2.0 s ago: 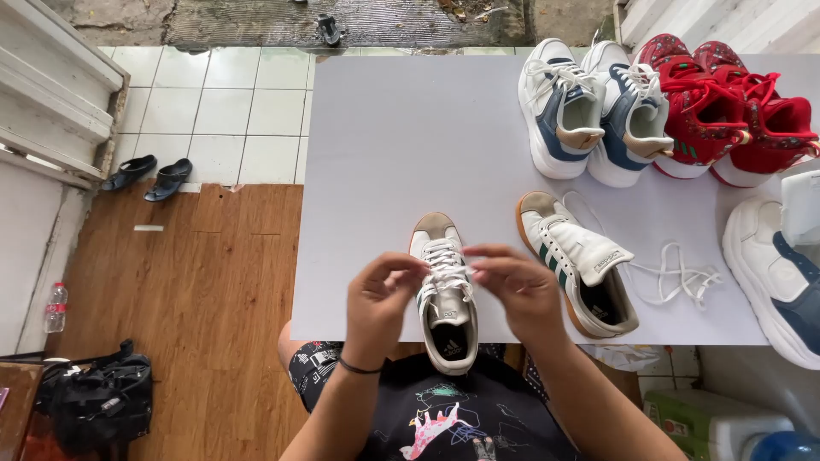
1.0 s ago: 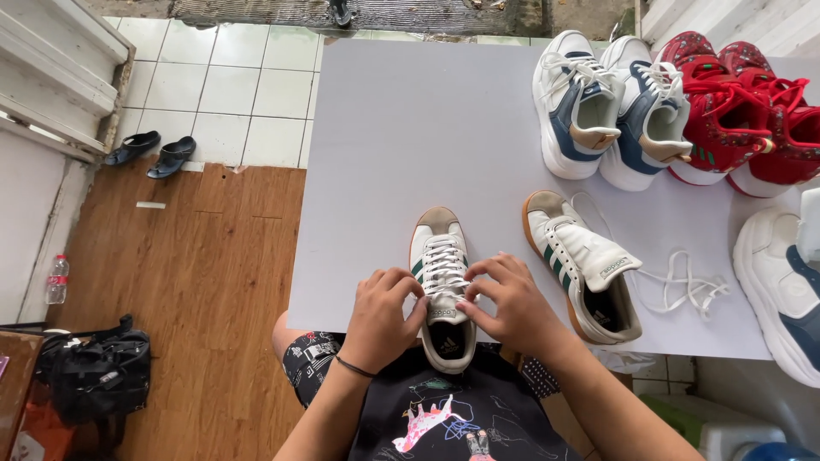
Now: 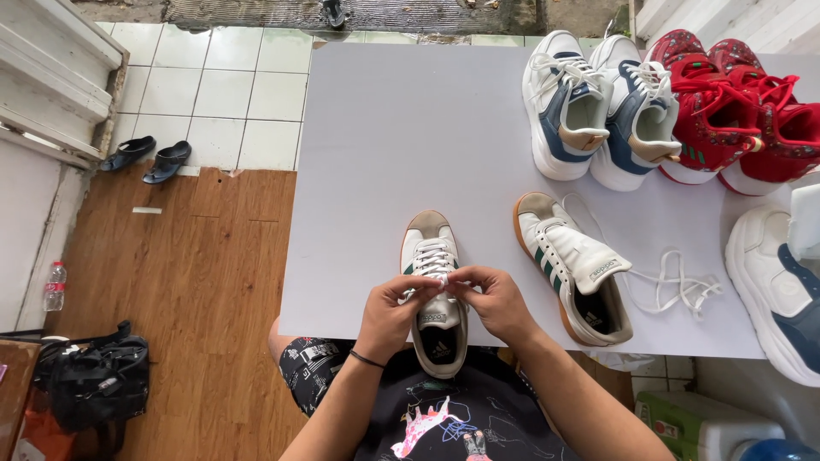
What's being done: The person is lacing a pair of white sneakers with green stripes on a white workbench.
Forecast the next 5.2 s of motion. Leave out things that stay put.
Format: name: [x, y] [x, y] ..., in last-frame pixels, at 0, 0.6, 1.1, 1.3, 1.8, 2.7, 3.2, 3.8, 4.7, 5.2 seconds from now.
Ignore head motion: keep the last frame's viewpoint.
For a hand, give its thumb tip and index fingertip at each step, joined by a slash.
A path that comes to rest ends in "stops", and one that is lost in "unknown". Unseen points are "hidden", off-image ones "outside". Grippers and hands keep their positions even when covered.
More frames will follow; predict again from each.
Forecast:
white sneaker with green stripes: [434, 292] [435, 289] [435, 289] [435, 289] [436, 290] [434, 291] [433, 291] [440, 281] [391, 342] [407, 307]
left hand: [443, 290]/[442, 282] [444, 293]/[438, 285] [433, 287]/[434, 282] [436, 291]/[434, 285] [440, 289]/[436, 287] [431, 307]/[395, 256] [417, 312]/[400, 265] [426, 334]/[398, 264] [379, 384]/[363, 338] [383, 308]/[363, 273]
right hand: [448, 288]/[442, 281] [450, 277]/[445, 272] [434, 294]/[431, 282] [439, 294]/[435, 293] [438, 309]/[443, 307] [451, 336]/[467, 275] [460, 316]/[449, 271] [477, 309]/[466, 261] [485, 319]/[469, 289] [495, 321]/[476, 305]

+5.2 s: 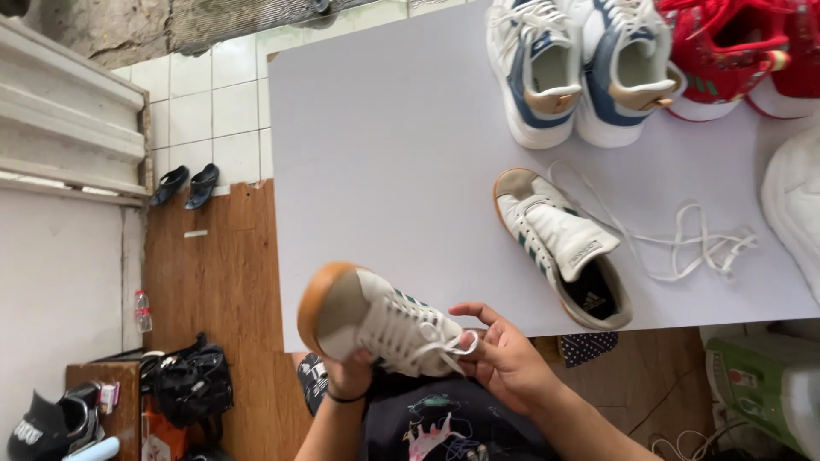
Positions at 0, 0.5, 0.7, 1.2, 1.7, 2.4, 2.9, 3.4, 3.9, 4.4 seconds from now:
white sneaker with green stripes: [384, 325] [359, 230] stops
white sneaker with green stripes: [561, 248] [555, 251] [522, 263] [476, 262] [469, 263] [437, 277] [459, 259] [464, 273] [490, 277] [488, 273]
white shoelace: [679, 239] [679, 239] [679, 239] [679, 239] [679, 239] [679, 239] [679, 239] [679, 239] [679, 239] [669, 268]
left hand: [354, 335]/[340, 297] [337, 200]/[342, 216] [330, 207]/[313, 204] [477, 298]/[495, 271] [463, 289]/[460, 302] [304, 375]/[316, 379] [207, 400]/[211, 404] [259, 387]/[263, 393] [477, 328]/[487, 308] [474, 310]/[490, 310]
right hand: [464, 335]/[452, 314] [576, 289]/[596, 225] [549, 301]/[553, 263] [500, 298]/[501, 258] [497, 300]/[496, 261] [448, 308]/[456, 273] [470, 286]/[482, 269] [474, 300]/[482, 280] [502, 314]/[518, 286] [688, 264]/[690, 259]

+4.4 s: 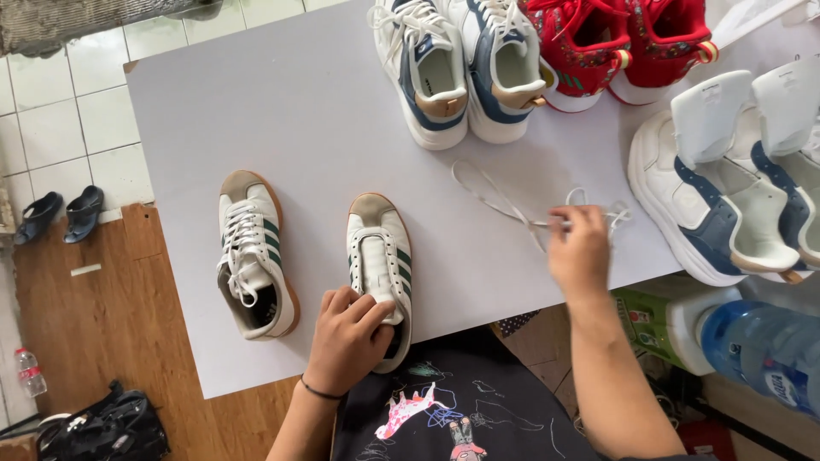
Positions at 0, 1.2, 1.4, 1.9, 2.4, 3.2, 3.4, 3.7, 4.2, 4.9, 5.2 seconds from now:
white shoelace: [545, 222] [418, 274] [422, 266] [421, 298] [438, 307] [401, 300] [404, 286] [404, 299] [399, 348] [384, 316] [384, 323]
left hand: [374, 315]/[388, 312] [352, 298]/[372, 304] [301, 306]/[325, 318] [346, 341]/[372, 370] [350, 363]/[372, 390] [208, 391]/[203, 378] [294, 322]/[257, 328] [327, 340]/[316, 366] [344, 424]/[337, 437] [301, 353]/[281, 335] [365, 360]/[359, 343]
right hand: [552, 219]/[553, 213] [497, 274]/[489, 283] [565, 234]/[556, 246] [495, 315]/[492, 284] [539, 274]/[538, 271] [594, 223]/[600, 231] [620, 231]/[634, 231] [543, 224]/[543, 236] [394, 343]/[381, 336] [398, 341]/[398, 330] [385, 344]/[379, 336]

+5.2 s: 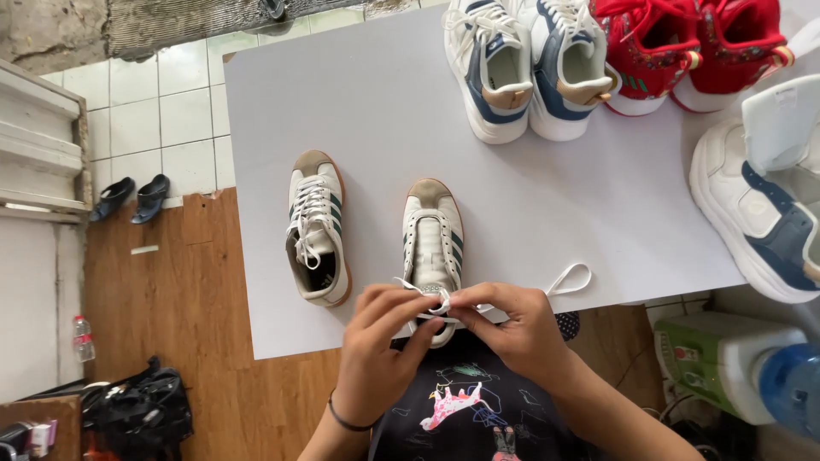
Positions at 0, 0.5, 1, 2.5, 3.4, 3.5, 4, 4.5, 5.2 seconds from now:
white shoelace: [445, 305] [419, 297] [428, 294] [427, 275] [441, 287] [429, 271] [430, 268] [433, 278] [428, 273]
left hand: [440, 317]/[439, 299] [421, 306]/[417, 301] [423, 301]/[424, 305] [421, 271]/[427, 271] [403, 249]/[406, 253] [414, 258]/[417, 261] [419, 256]/[421, 266] [427, 272]/[427, 283] [418, 250]/[415, 274]
right hand: [455, 312]/[452, 303] [441, 302]/[423, 305] [422, 306]/[425, 302] [423, 268]/[419, 259] [432, 272]/[440, 251] [411, 277]/[422, 265] [429, 264]/[429, 266] [435, 280]/[434, 280] [427, 274]/[425, 275]

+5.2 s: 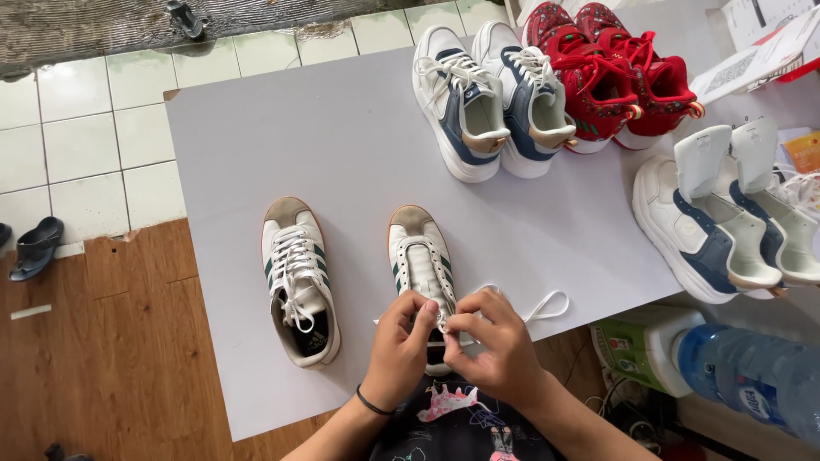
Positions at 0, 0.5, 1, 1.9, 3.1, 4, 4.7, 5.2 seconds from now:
white sneaker with green stripes: [422, 286] [422, 286] [422, 286] [422, 286] [441, 314] stops
white shoelace: [448, 327] [466, 317] [440, 287] [455, 286] [464, 184] stops
left hand: [431, 302]/[430, 327] [442, 346]/[435, 340] [218, 289]/[170, 331] [239, 341]/[227, 365] [431, 305]/[417, 285] [443, 276]/[441, 274] stops
right hand: [452, 330]/[452, 332] [518, 294]/[516, 293] outside/[796, 280] [678, 239]/[657, 242] [463, 335]/[461, 301] [458, 264]/[460, 268] [456, 260]/[458, 260] [454, 260]/[451, 261]

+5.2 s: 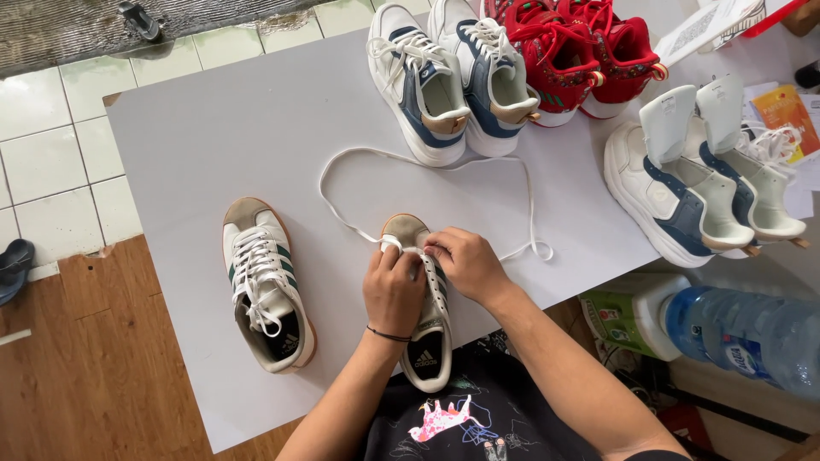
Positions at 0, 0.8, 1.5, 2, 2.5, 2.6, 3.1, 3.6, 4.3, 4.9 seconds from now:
white shoelace: [433, 166] [430, 167] [459, 164] [433, 173] stops
left hand: [422, 262]/[417, 263] [420, 269]/[417, 268] [317, 301]/[325, 293] [392, 260]/[374, 207] [390, 254]/[377, 210] [387, 253]/[378, 211] [392, 253]/[388, 246] [397, 260]/[397, 253] [389, 262]/[395, 257] [394, 276]/[390, 249]
right hand: [427, 246]/[424, 247] [425, 283]/[422, 253] [422, 273]/[413, 274] [426, 319]/[419, 281] [401, 271]/[405, 265] [400, 270]/[405, 264] [394, 265]/[403, 263] [399, 266]/[404, 263] [404, 256]/[403, 258] [404, 254]/[401, 254]

